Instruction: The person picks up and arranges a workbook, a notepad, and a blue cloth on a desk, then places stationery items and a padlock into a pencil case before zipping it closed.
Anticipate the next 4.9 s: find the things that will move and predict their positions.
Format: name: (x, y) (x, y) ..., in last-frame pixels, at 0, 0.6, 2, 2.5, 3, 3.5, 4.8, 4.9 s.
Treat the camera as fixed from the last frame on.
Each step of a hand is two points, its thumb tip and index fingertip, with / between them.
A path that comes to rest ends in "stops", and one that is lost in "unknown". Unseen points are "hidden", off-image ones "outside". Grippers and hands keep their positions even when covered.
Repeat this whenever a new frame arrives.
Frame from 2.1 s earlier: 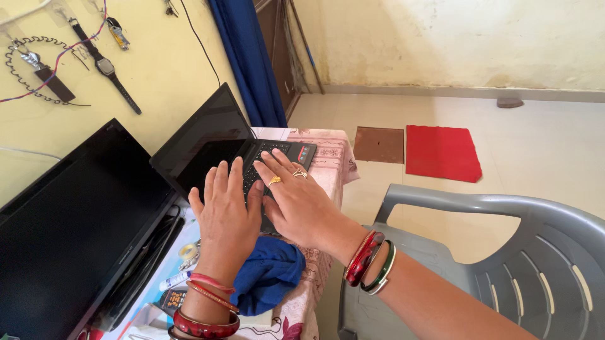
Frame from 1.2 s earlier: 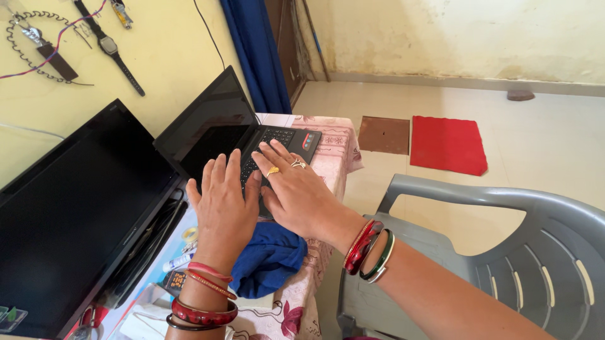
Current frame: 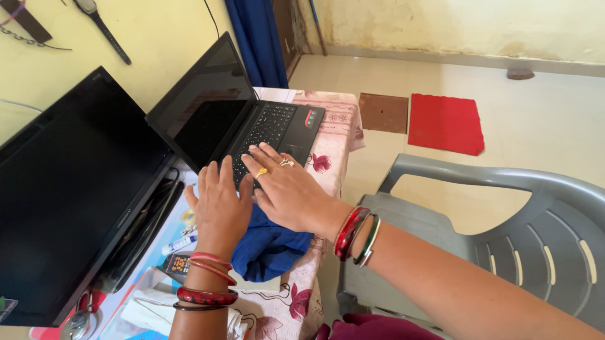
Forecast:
blue cloth: (269, 246) (269, 246) (252, 208) (235, 271) (275, 273) (428, 270) outside outside
left hand: (249, 179)/(225, 160) (264, 236)/(238, 208) (193, 193)/(179, 190) (154, 238)/(171, 225) (196, 246)/(225, 225) (398, 230)/(386, 207) outside outside
right hand: (259, 193)/(249, 157) (251, 211)/(252, 185) (255, 159)/(240, 162) (234, 209)/(222, 216) (279, 203)/(266, 198) (431, 193)/(392, 189) outside/(581, 234) outside/(586, 219)

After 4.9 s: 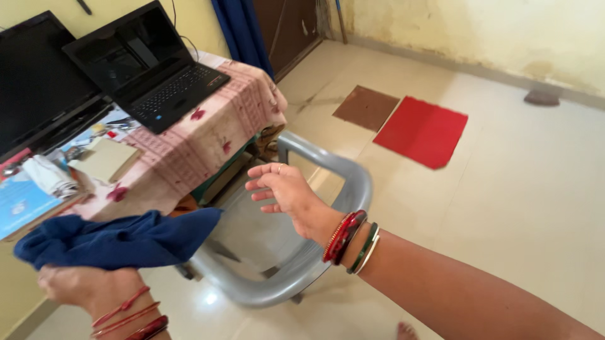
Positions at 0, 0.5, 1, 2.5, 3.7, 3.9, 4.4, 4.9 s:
blue cloth: (118, 241) (195, 201) (234, 167) (194, 121) (239, 129) stops
black remote control: (72, 155) (72, 155) (72, 155) (72, 155) (72, 155) (72, 155) (72, 155) (85, 172)
left hand: (49, 244)/(64, 231) (177, 170)/(189, 159) (230, 117)/(234, 108) (187, 59)/(182, 53) (155, 110)/(150, 110) (133, 132)/(128, 135) (96, 162)/(72, 168) (103, 185)/(86, 191)
right hand: (261, 182)/(252, 176) (334, 101)/(321, 103) (322, 65)/(311, 69) (241, 28)/(239, 34) (165, 67)/(163, 75) (146, 82)/(144, 89) (113, 113)/(118, 119) (116, 116)/(116, 123)

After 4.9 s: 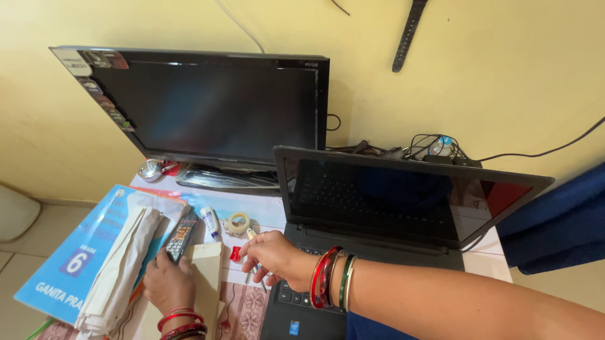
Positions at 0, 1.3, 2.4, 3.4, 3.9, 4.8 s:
beige notepad: (200, 279) (200, 279) (183, 303) (286, 302) (343, 322) (283, 337)
left hand: (185, 261)/(165, 253) (255, 201)/(250, 187) (222, 277)/(207, 250) (211, 274)/(225, 254) (284, 284)/(284, 276) (250, 289)/(244, 280)
right hand: (250, 255)/(243, 259) (270, 235)/(263, 236) (274, 271)/(265, 274) (290, 271)/(289, 259) (339, 295)/(335, 293) (270, 268)/(280, 240)

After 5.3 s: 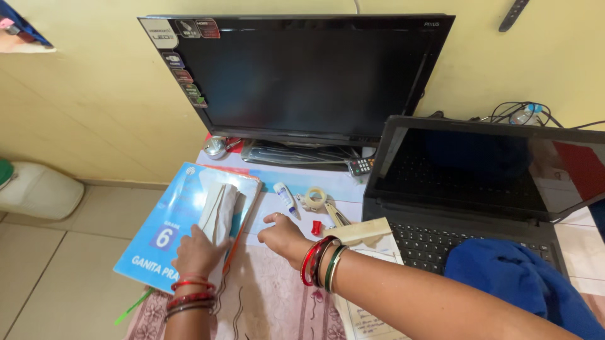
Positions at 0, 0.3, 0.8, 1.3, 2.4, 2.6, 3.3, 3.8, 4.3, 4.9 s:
folded white paper bundle: (216, 219) (231, 212) (294, 272) (307, 289) stops
blue workbook stacked with orange book: (184, 227) (184, 227) (195, 233) (206, 233) (170, 226) (165, 204) (155, 198) (211, 194) (320, 211) (317, 285)
left hand: (232, 242)/(199, 234) (242, 238)/(225, 227) (203, 222)/(176, 212) (201, 228)/(163, 223) (135, 250)/(134, 228) (159, 243)/(153, 225) (168, 233)/(160, 214) (131, 243)/(164, 231) (260, 265)/(248, 245) outside/(252, 314)
right hand: (261, 238)/(266, 221) (251, 226)/(265, 220) (287, 252)/(302, 227) (248, 256)/(256, 240) (217, 230)/(211, 211) (220, 223)/(222, 198) (220, 213)/(223, 195) (236, 172)/(237, 173) (322, 193)/(320, 179) (314, 252)/(306, 231)

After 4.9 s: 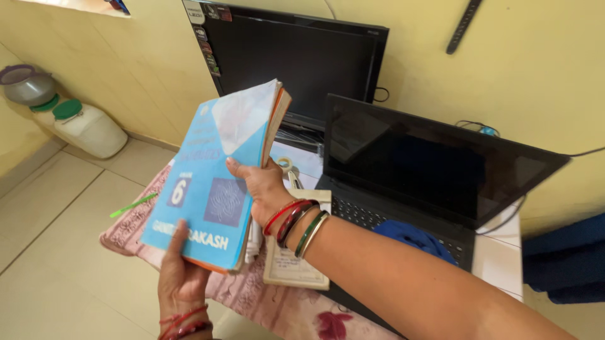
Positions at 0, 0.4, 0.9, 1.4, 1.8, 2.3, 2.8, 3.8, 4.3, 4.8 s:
beige notepad: (297, 247) (297, 247) (297, 247) (297, 247) (297, 247) (297, 247) (297, 247) (308, 240) (309, 233) (198, 337)
blue workbook stacked with orange book: (217, 178) (219, 192) (228, 270) outside outside outside outside outside stops
left hand: (184, 224)/(189, 213) (182, 224)/(168, 207) (187, 335)/(159, 304) outside outside outside outside (283, 271)/(262, 267) (287, 248)/(280, 247) (171, 328)/(147, 313)
right hand: (228, 162)/(233, 153) (251, 172)/(249, 167) (285, 225)/(279, 211) (233, 322)/(233, 307) outside outside outside (305, 276)/(314, 252) (303, 270)/(317, 251) (248, 295)/(244, 286)

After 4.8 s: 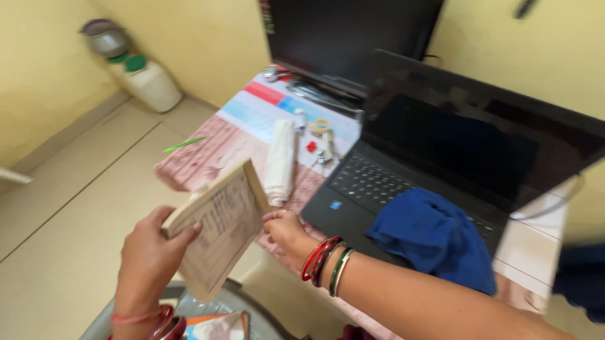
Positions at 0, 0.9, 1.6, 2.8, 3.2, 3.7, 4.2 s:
beige notepad: (219, 227) outside outside stops
folded white paper bundle: (281, 161) (281, 161) (281, 161) (284, 174) (277, 160) (263, 150) (207, 207)
left hand: (198, 227)/(180, 213) outside (215, 213)/(217, 204) (281, 160)/(275, 166) (280, 154)/(274, 150) (264, 155)/(261, 139) (210, 216)/(217, 214)
right hand: (266, 227)/(263, 221) (198, 317)/(197, 313) (251, 217)/(250, 212) (285, 161)/(295, 160) (272, 151)/(277, 155) (249, 147)/(258, 152) (209, 201)/(221, 198)

